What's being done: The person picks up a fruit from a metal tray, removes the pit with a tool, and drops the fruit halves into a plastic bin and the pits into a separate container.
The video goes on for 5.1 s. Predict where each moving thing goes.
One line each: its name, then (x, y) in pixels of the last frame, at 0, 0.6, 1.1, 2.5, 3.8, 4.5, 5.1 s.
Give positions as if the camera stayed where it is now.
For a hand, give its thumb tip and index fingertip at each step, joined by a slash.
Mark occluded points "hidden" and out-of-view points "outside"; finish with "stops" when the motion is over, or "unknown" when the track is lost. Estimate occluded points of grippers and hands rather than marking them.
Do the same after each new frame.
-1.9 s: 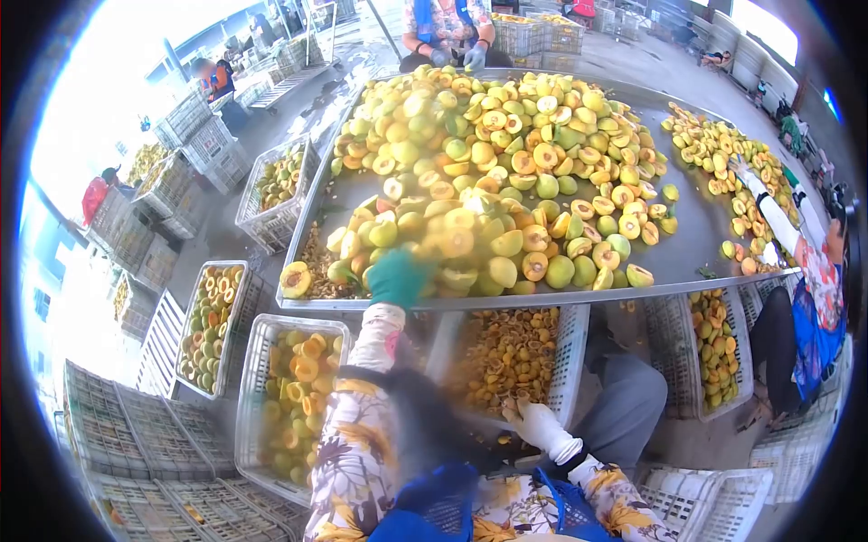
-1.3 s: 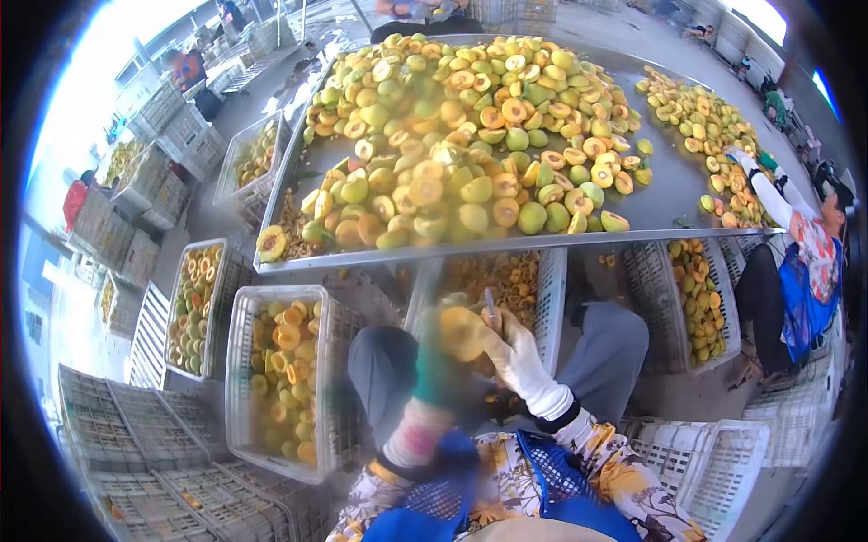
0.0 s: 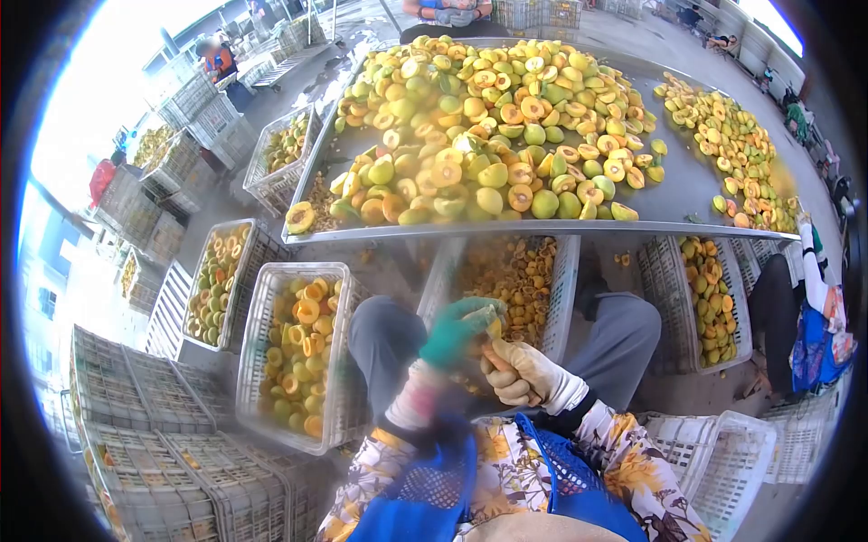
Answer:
metal pitting tool: (494, 355) (503, 337) (508, 327) (491, 293) (457, 325) (494, 325) (483, 270)
yellow peach half: hidden hidden hidden (458, 286) (431, 277) hidden hidden
orange-yellow peach half: hidden hidden hidden (374, 204) (374, 204) (380, 200) (450, 232)
left hand: (489, 311)/(500, 309) (331, 283)/(324, 271) (406, 198)/(388, 195) (431, 267)/(454, 264) (408, 254)/(429, 257) (390, 210)/(378, 199) (431, 225)/(444, 220)
right hand: (497, 338)/(488, 369) (514, 333)/(519, 330) (507, 327)/(514, 330) (487, 304)/(496, 299) (475, 302)/(446, 315) (489, 326)/(493, 324) (485, 280)/(491, 280)

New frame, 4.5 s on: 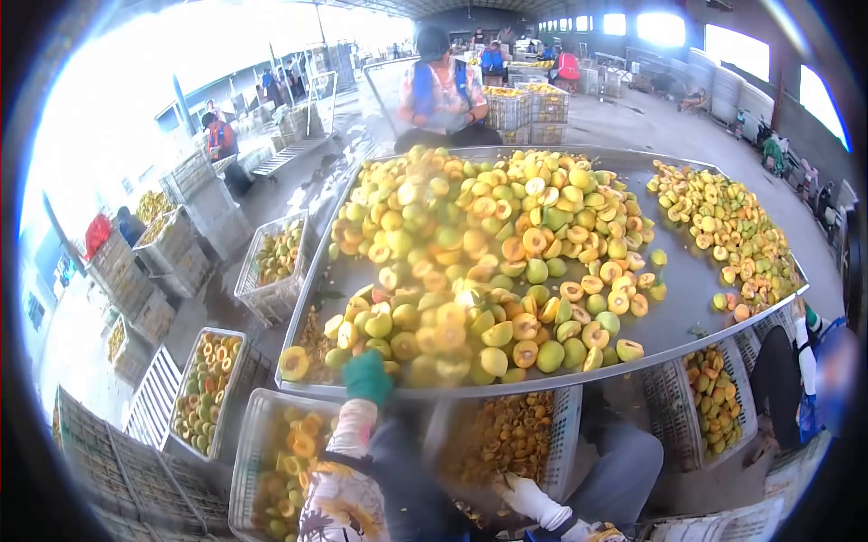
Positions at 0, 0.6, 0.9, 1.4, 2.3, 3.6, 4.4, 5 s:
metal pitting tool: (499, 481) (493, 460) (490, 461) (501, 465) (514, 470) hidden (472, 465) (464, 484)
orange-yellow peach half: (380, 363) (462, 439) (472, 457) (476, 462) hidden hidden hidden hidden
left hand: (390, 367)/(377, 356) (440, 421)/(453, 411) (451, 436)/(468, 426) (454, 436)/(464, 434) (325, 457)/(320, 446) (361, 351)/(356, 344) (452, 445)/(457, 431) (450, 447)/(469, 438)
right hand: (494, 484)/(499, 478) (496, 471)/(501, 467) (488, 472)/(496, 471) (475, 469)/(475, 466) (507, 482)/(521, 478) (521, 472)/(529, 467) (468, 477)/(475, 477) (470, 473)/(467, 499)

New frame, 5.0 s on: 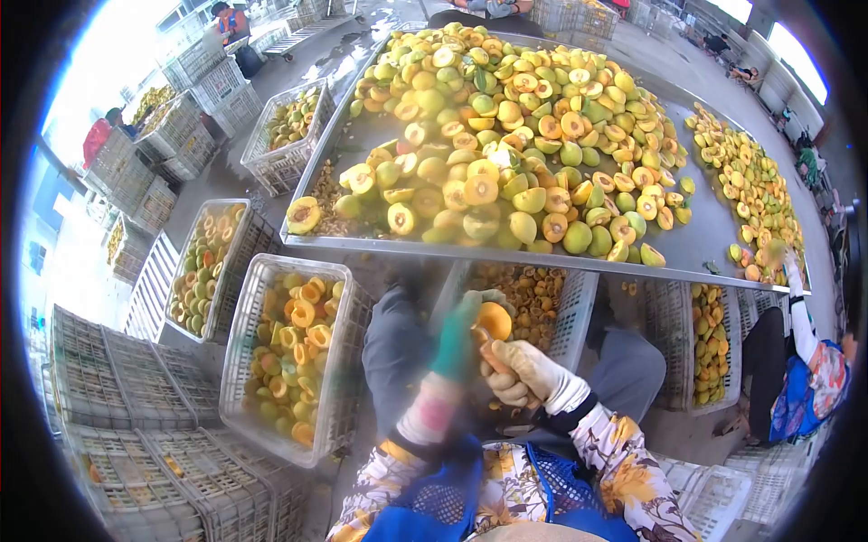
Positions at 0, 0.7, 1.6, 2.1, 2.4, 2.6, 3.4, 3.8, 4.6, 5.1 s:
metal pitting tool: (490, 352) (526, 350) (522, 331) (525, 339) hidden hidden hidden (525, 312) (509, 338) (507, 355)
yellow-green peach half: hidden (349, 199) (503, 308) (518, 312) (498, 312) (494, 302) (484, 302) (464, 305) (491, 326) (498, 334)
left hand: (482, 304)/(499, 299) (378, 239)/(368, 222) (473, 281)/(502, 277) (500, 303)/(504, 286) (484, 300)/(486, 284) (478, 295)/(479, 277) (475, 289)/(478, 280) (432, 284)/(470, 286) (485, 295)/(491, 305) (493, 311)/(501, 311)
right hand: (499, 339)/(489, 372) (523, 352)/(535, 359) (516, 344)/(526, 337) (516, 343)/(528, 345) (502, 339)/(510, 336) (499, 333)/(506, 331) (487, 313)/(484, 326) (516, 328)/(526, 328) (497, 349)/(507, 346) (493, 348)/(497, 362)

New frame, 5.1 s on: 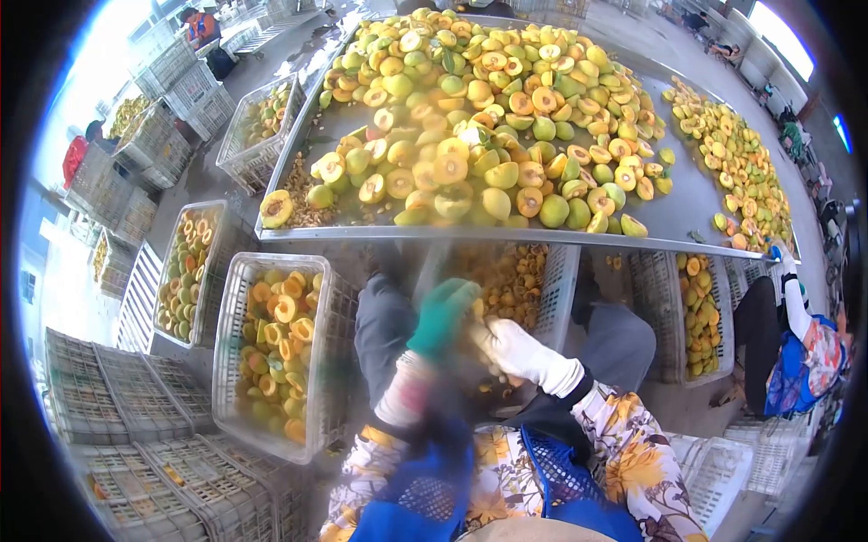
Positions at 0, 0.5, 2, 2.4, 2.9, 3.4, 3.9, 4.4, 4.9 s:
metal pitting tool: (484, 333) (487, 341) (533, 324) (530, 275) (505, 324) (496, 330) (497, 340) (496, 350) (490, 339)
pale yellow-green peach half: hidden hidden hidden (499, 298) (488, 316) (489, 314) (486, 305) (486, 316) (480, 302)
left hand: (468, 289)/(477, 288) (486, 304)/(493, 309) (472, 220)/(460, 197) (482, 311)/(484, 279) (465, 294)/(482, 285) (479, 299)/(482, 289) (477, 287)/(481, 281) (494, 289)/(494, 304) (480, 284)/(482, 283)
right hand: (469, 327)/(476, 341) (479, 326)/(482, 358) (530, 324)/(534, 331) (512, 301)/(509, 291) (500, 340)/(514, 336) (484, 335)/(499, 340) (489, 317)/(493, 345) (481, 329)/(485, 350) (476, 310)/(484, 340)

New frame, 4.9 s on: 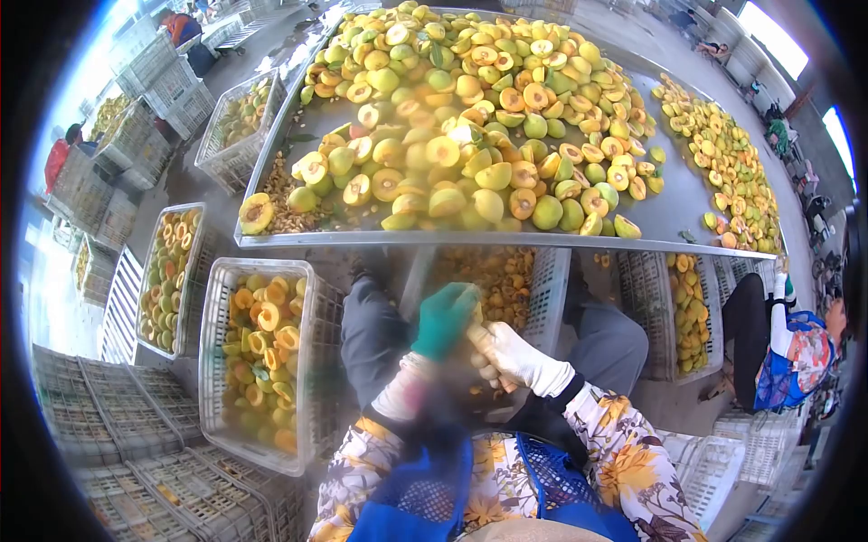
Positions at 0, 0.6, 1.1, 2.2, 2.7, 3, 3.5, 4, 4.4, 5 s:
metal pitting tool: (488, 352) (484, 341) (489, 352) (486, 374) (494, 347) (498, 332) (448, 351) (323, 317) (422, 308) (640, 334)
pale yellow-green peach half: (475, 312) (474, 309) hidden hidden (449, 329) (425, 335) (417, 347) (300, 324) (406, 323) hidden
left hand: (475, 293)/(477, 291) (471, 293)/(475, 289) (482, 306)/(487, 301) (469, 324)/(473, 315) (437, 322)/(450, 316) (381, 311)/(419, 306) (388, 325)/(411, 319) (235, 383)/(227, 372) (268, 417)/(263, 410) (421, 222)/(391, 205)
right hand: (473, 323)/(481, 353) (471, 313)/(484, 342) (479, 330)/(482, 354) (475, 349)/(481, 376) (472, 350)/(475, 379) (495, 339)/(491, 349) (433, 359)/(438, 345) (307, 328)/(304, 312) (407, 333)/(404, 323) (620, 353)/(628, 338)

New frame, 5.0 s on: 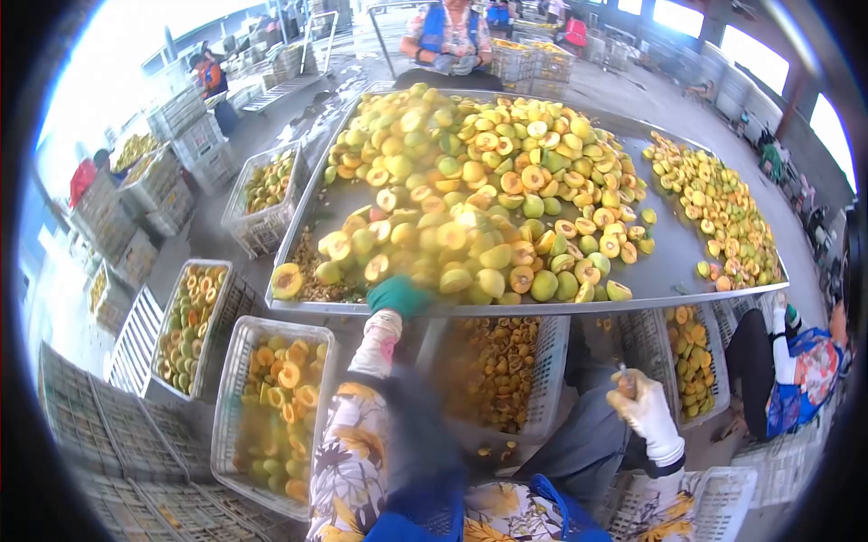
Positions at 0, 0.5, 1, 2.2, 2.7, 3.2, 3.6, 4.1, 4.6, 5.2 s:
metal pitting tool: (624, 381) (525, 368) (516, 404) (527, 423) (519, 407) (523, 385) (514, 399) (505, 389) (500, 396) (501, 409)
orange peach half: hidden (495, 366) (502, 391) (507, 399) (357, 378) hidden hidden hidden hidden hidden
orange peach half: hidden (422, 288) (422, 288) (422, 288) (422, 288) (414, 286) (407, 284) (486, 374) (485, 381) (496, 388)
left hand: (433, 297)/(407, 282) (501, 377)/(487, 342) (476, 369)/(497, 362) (507, 376)/(514, 376) (347, 358)/(354, 357) (418, 285)/(403, 271) (410, 279)/(413, 266) (466, 339)/(482, 348) (478, 357)/(483, 363) (501, 371)/(504, 372)
right hand: (607, 398)/(613, 385) (512, 370)/(505, 365) (511, 412)/(527, 404) (508, 415)/(512, 434) (510, 419)/(518, 414) (517, 389)/(526, 390) (514, 401)/(515, 394) (503, 402)/(517, 396) (491, 411)/(504, 403) (496, 404)/(495, 422)

